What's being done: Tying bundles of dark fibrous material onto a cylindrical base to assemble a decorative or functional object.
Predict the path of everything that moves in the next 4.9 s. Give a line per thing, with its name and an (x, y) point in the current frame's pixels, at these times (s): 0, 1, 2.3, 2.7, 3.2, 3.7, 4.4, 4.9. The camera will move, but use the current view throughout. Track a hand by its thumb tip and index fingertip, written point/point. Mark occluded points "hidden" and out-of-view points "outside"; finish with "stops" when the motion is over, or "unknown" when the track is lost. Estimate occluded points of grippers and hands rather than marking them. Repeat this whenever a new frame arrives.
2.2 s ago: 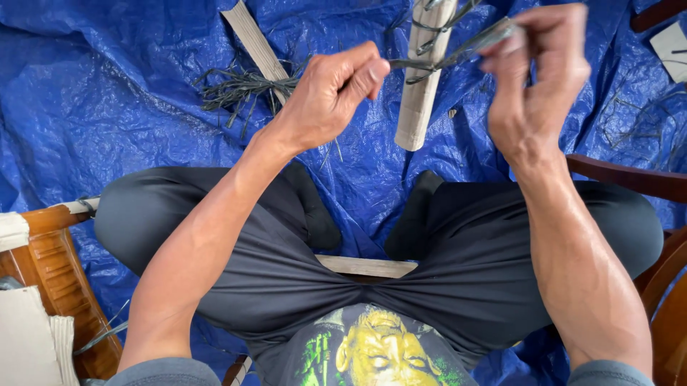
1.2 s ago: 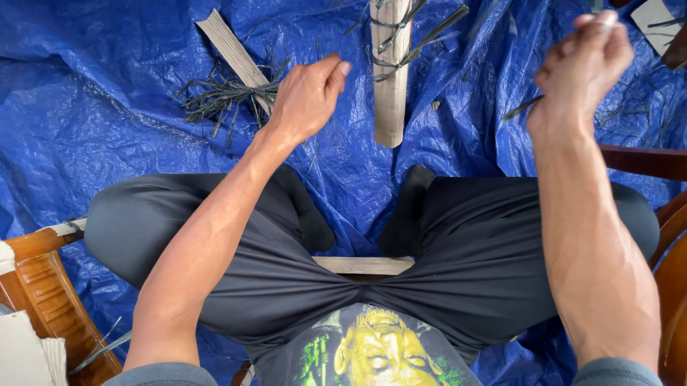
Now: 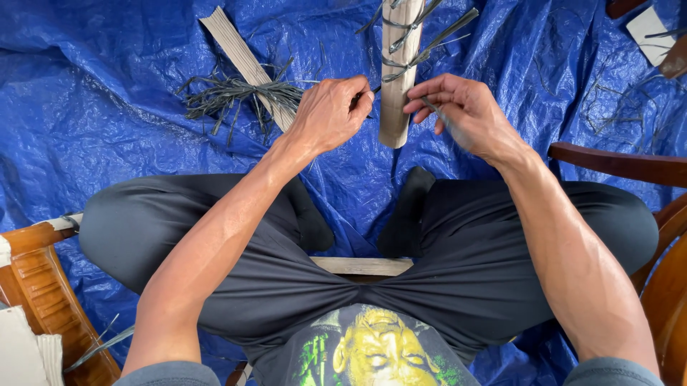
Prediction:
single dark twine strip: (413, 94) (391, 106) (398, 101) (399, 101) (408, 90) (398, 88) stops
left hand: (368, 95)/(361, 103) (410, 131)/(399, 128) (393, 100)/(383, 106) (393, 91)/(399, 112) (386, 98)/(387, 98) (365, 78)/(370, 85) stops
right hand: (442, 108)/(414, 95) (412, 113)/(396, 98) (416, 116)/(407, 102) (409, 112)/(410, 103) (427, 79)/(435, 90) (420, 86)/(413, 84) (417, 86)/(410, 82) (418, 80)/(420, 84)

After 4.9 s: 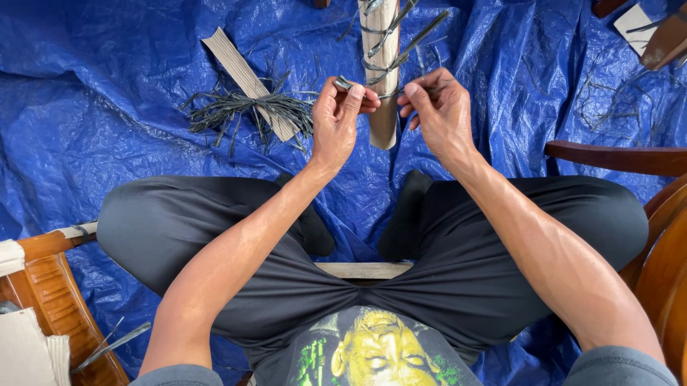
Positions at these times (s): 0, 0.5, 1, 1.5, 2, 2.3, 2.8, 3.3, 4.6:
left hand: (357, 85)/(362, 91) (390, 110)/(401, 84) (388, 106)/(391, 96) (376, 96)/(376, 90) (379, 105)/(379, 97) (387, 117)/(389, 106) (394, 121)/(398, 109) (393, 122)/(397, 108) (382, 109)/(374, 98)
right hand: (410, 84)/(413, 88) (400, 98)/(408, 99) (418, 89)/(402, 85) (404, 95)/(408, 96) (403, 100)/(409, 101) (397, 100)/(398, 100) (398, 108)/(392, 98) (399, 96)/(401, 98) (392, 100)/(407, 90)

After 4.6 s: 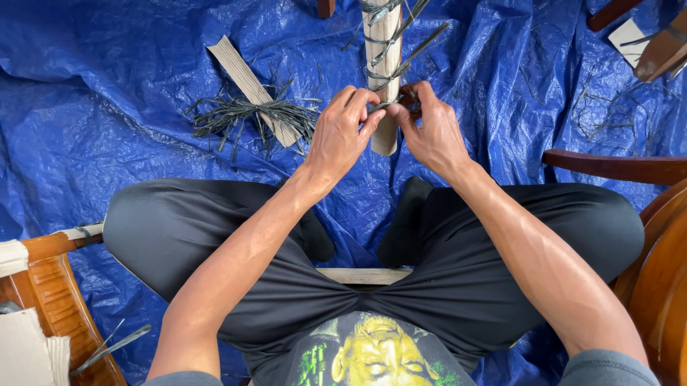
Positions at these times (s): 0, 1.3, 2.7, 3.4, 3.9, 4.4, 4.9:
left hand: (381, 114)/(374, 102) (390, 105)/(387, 96) (380, 120)/(383, 112) (386, 111)/(389, 97) (393, 108)/(384, 102) (386, 105)/(399, 87) (380, 101)/(377, 100)
right hand: (392, 105)/(406, 95) (395, 107)/(395, 99) (398, 99)/(393, 100) (397, 110)/(398, 104) (401, 110)/(403, 96) (411, 108)/(407, 101) (410, 102)/(415, 101)

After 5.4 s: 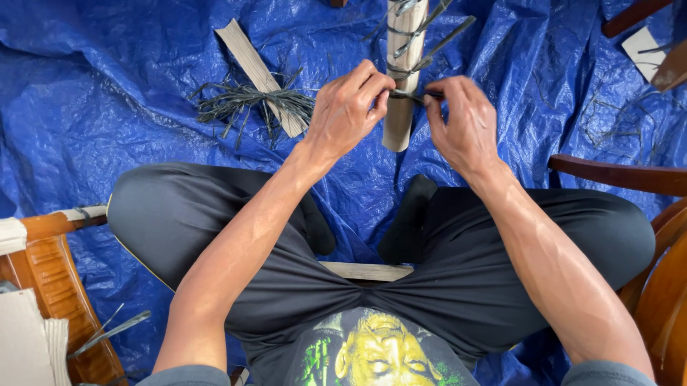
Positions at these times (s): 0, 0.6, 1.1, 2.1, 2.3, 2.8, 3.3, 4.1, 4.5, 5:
bundle of dark plastic twine strips: (262, 96) (262, 96) (256, 101) (281, 101) (301, 109) (320, 121) (296, 108) (251, 98) stops
single dark twine strip: (405, 95) (387, 89) (395, 93) (412, 101) stops
single dark twine strip: hidden hidden hidden hidden hidden (406, 68) (504, 49) (456, 102) (427, 113) (379, 115)
left hand: (380, 91)/(382, 86) (256, 102)/(250, 97) (272, 82)/(276, 83) (299, 102)/(310, 93) (318, 115)/(328, 101) (334, 132)/(333, 137) (305, 117)/(304, 114) (388, 103)/(390, 96) (390, 98)/(397, 100) (345, 86)/(349, 99)
right hand: (429, 97)/(434, 90) (402, 89)/(406, 95) (382, 107)/(384, 106) (351, 99)/(351, 90) (351, 100)/(349, 81) (372, 72)/(375, 89) (521, 46)/(494, 42) (470, 101)/(465, 101) (433, 118)/(424, 111) (440, 128)/(439, 120)

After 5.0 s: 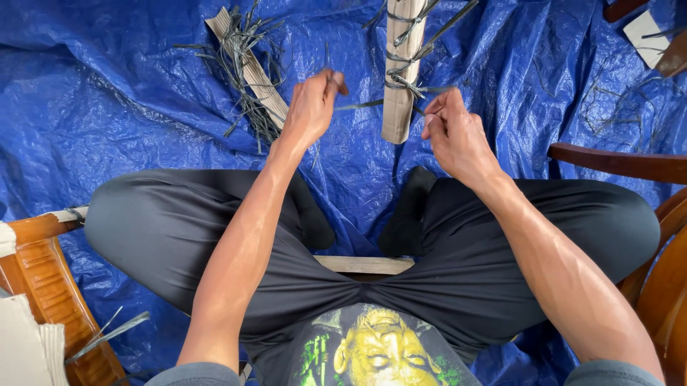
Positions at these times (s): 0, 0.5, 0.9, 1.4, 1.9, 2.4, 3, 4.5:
single dark twine strip: (372, 104) (383, 110) (391, 123) (413, 133) (391, 128) (401, 123) (398, 112) (394, 113)
left hand: (338, 74)/(342, 88) (372, 119)/(361, 118) (377, 136)/(371, 135) (412, 141)/(405, 137) (384, 117)/(390, 114) (401, 107)/(400, 132) (374, 103)/(378, 109) (391, 122)/(390, 110)
right hand: (434, 116)/(433, 109) (414, 124)/(410, 122) (406, 126)/(401, 118) (404, 131)/(397, 119) (404, 132)/(393, 124) (406, 129)/(410, 121) (422, 114)/(432, 116) (403, 108)/(410, 110)

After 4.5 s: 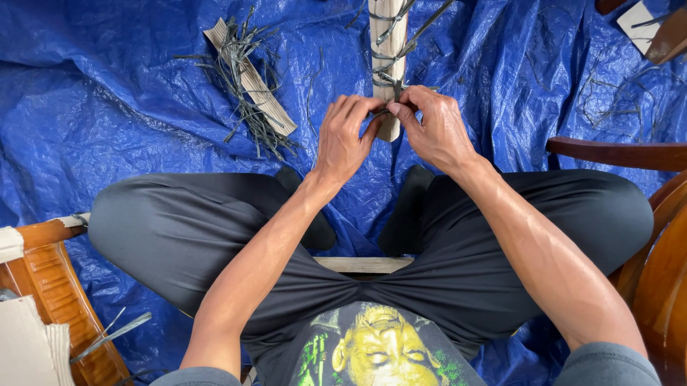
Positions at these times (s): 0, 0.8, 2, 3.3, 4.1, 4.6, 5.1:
left hand: (382, 119)/(380, 107) (386, 113)/(389, 102) (388, 107)/(387, 106) (379, 105)/(378, 99) (372, 102)/(371, 99) stops
right hand: (393, 104)/(400, 106) (394, 109)/(404, 111) (399, 108)/(409, 102) (400, 108)/(409, 106) (404, 116)/(413, 114) stops

